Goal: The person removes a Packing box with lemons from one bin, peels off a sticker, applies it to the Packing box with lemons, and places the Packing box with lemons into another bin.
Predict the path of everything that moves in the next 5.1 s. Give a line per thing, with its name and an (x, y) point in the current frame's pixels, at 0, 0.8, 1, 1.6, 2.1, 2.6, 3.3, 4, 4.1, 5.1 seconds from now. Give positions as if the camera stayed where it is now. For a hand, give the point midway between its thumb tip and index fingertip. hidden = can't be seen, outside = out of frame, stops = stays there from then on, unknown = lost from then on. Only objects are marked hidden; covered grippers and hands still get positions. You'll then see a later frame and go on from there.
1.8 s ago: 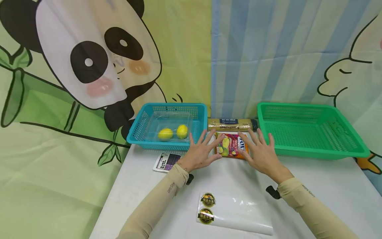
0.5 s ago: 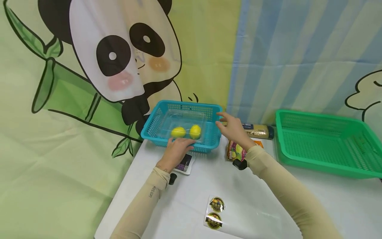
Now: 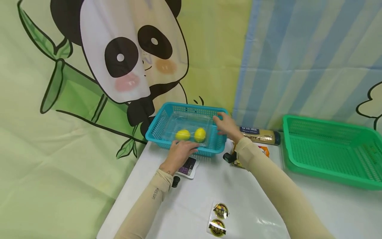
clear plastic box with lemons: (189, 128) (188, 127) (188, 128) (188, 127) (187, 128) (187, 129) (189, 125) (189, 122) (190, 121) (196, 120)
right hand: (214, 115) (206, 119) (205, 120) (205, 121) (203, 122) (203, 122) (206, 118) (209, 113) (210, 111) (217, 109)

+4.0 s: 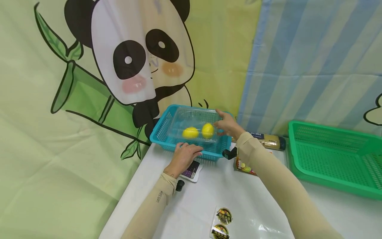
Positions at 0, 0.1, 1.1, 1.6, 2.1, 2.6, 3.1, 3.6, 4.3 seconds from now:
clear plastic box with lemons: (195, 125) (196, 124) (201, 123) (205, 125) (212, 125) (221, 125) (232, 129) (243, 135) (254, 145)
right hand: (214, 116) (215, 115) (223, 112) (227, 115) (236, 114) (246, 114) (258, 118) (269, 124) (281, 136)

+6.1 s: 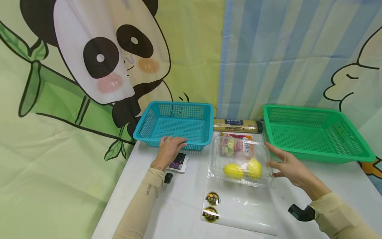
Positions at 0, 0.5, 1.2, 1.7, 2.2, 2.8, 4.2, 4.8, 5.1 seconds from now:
clear plastic box with lemons: (241, 161) (242, 165) (242, 168) stops
left hand: (185, 143) (185, 143) (185, 143) (185, 143) (186, 142) (186, 142) (199, 186) (204, 192) (204, 192)
right hand: (264, 153) (265, 156) (264, 160) (263, 161) (263, 161) (264, 162) (238, 190) (225, 207) (224, 205)

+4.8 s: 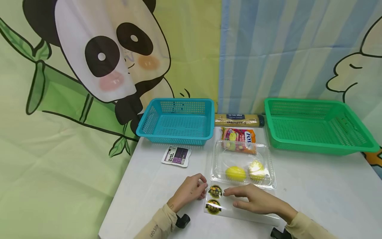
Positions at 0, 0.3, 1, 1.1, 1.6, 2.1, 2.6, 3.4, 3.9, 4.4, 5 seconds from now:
round black and gold sticker: (215, 192) (215, 192) (217, 193) (217, 192) (219, 194) (220, 194) (219, 192) (219, 189) (224, 176) (226, 166) (228, 156)
glossy white sticker backing sheet: (241, 210) (241, 210) (241, 213) (240, 214) (236, 215) (234, 214) (234, 214) (236, 213) (240, 206) stops
left hand: (206, 186) (207, 186) (211, 191) (211, 191) (211, 189) (212, 189) (211, 189) (209, 191) (203, 183) (221, 167) (225, 160)
right hand: (227, 200) (226, 198) (219, 198) (216, 197) (211, 195) (211, 194) (213, 195) (219, 189) (227, 175) (228, 166) (229, 163)

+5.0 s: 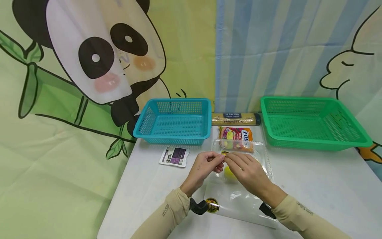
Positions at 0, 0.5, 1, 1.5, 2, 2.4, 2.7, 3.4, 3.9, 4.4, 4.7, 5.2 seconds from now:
round black and gold sticker: (226, 155) (229, 155) (232, 152) (236, 153) (239, 154) stops
left hand: (223, 159) (222, 159) (226, 155) (229, 154) (231, 157) (231, 156) (230, 157) (231, 158) (230, 157) (234, 153) (240, 158) (235, 162)
right hand: (227, 162) (232, 152) (237, 151) (241, 154) (245, 156) (244, 156) (244, 157) (244, 157) (247, 158) (240, 155) (235, 164) (244, 164)

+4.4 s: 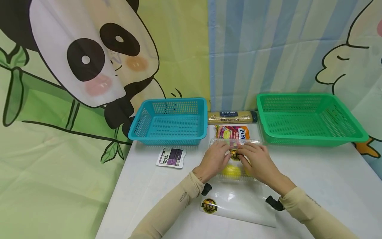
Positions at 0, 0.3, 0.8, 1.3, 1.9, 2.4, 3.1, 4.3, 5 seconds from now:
left hand: (231, 152) (237, 158) (232, 162) (226, 160) (215, 149) (212, 152) (210, 152) (211, 151) (216, 154)
right hand: (237, 155) (233, 164) (241, 163) (243, 161) (270, 145) (290, 139) (296, 140) stops

